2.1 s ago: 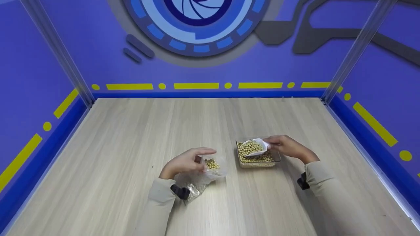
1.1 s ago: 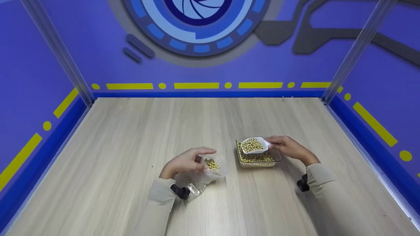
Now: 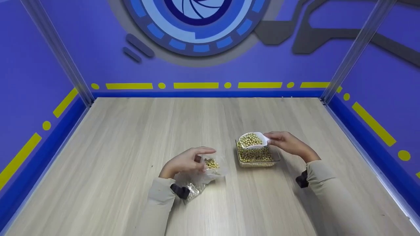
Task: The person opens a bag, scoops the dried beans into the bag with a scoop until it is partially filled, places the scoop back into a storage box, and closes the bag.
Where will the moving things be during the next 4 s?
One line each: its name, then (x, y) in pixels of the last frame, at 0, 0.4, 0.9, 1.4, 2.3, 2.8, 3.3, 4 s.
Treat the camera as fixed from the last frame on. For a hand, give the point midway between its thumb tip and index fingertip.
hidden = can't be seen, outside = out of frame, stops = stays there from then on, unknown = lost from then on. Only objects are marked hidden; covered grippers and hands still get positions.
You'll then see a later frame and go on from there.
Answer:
white plastic scoop: (253, 140) (249, 140) (241, 144) (234, 149) stops
right hand: (266, 142) (261, 141) (253, 145) (246, 149) stops

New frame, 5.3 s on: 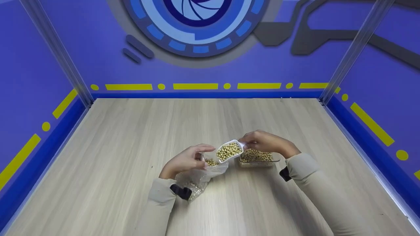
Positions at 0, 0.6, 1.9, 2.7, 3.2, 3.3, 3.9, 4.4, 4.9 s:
right hand: (243, 148) (243, 148) (243, 148) (243, 148) (242, 146) (242, 146) (243, 142) (243, 140) (243, 138)

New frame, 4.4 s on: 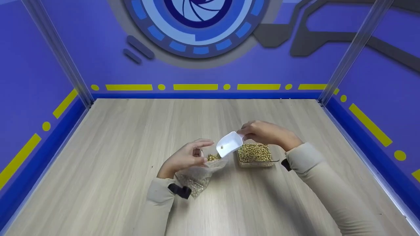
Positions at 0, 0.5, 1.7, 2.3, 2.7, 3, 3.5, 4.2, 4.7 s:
white plastic scoop: (230, 144) (230, 142) (245, 134) (264, 140) (268, 143) (269, 144) (270, 146) (268, 150) (267, 151)
right hand: (243, 140) (243, 138) (258, 135) (276, 139) (280, 141) (281, 142) (280, 143) (277, 148) (277, 150)

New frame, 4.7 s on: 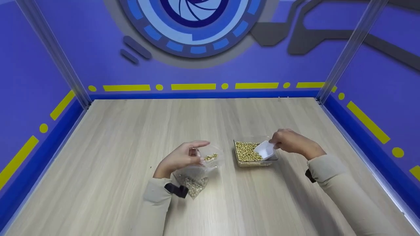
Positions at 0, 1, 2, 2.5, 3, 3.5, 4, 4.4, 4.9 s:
white plastic scoop: (265, 149) (260, 151) (254, 152) stops
right hand: (275, 149) (271, 150) (266, 153) (264, 153) (262, 150) stops

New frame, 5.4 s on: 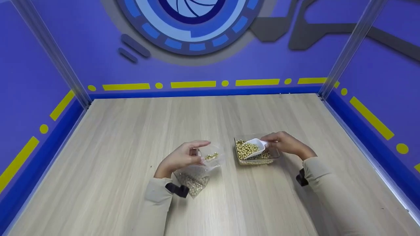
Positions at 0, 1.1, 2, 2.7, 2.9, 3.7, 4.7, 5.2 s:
white plastic scoop: (253, 147) (253, 147) (254, 144) (255, 140) (256, 138) (248, 136) (232, 141) (228, 144)
right hand: (264, 146) (265, 145) (265, 143) (267, 142) (268, 140) (260, 136) (244, 140) (241, 143)

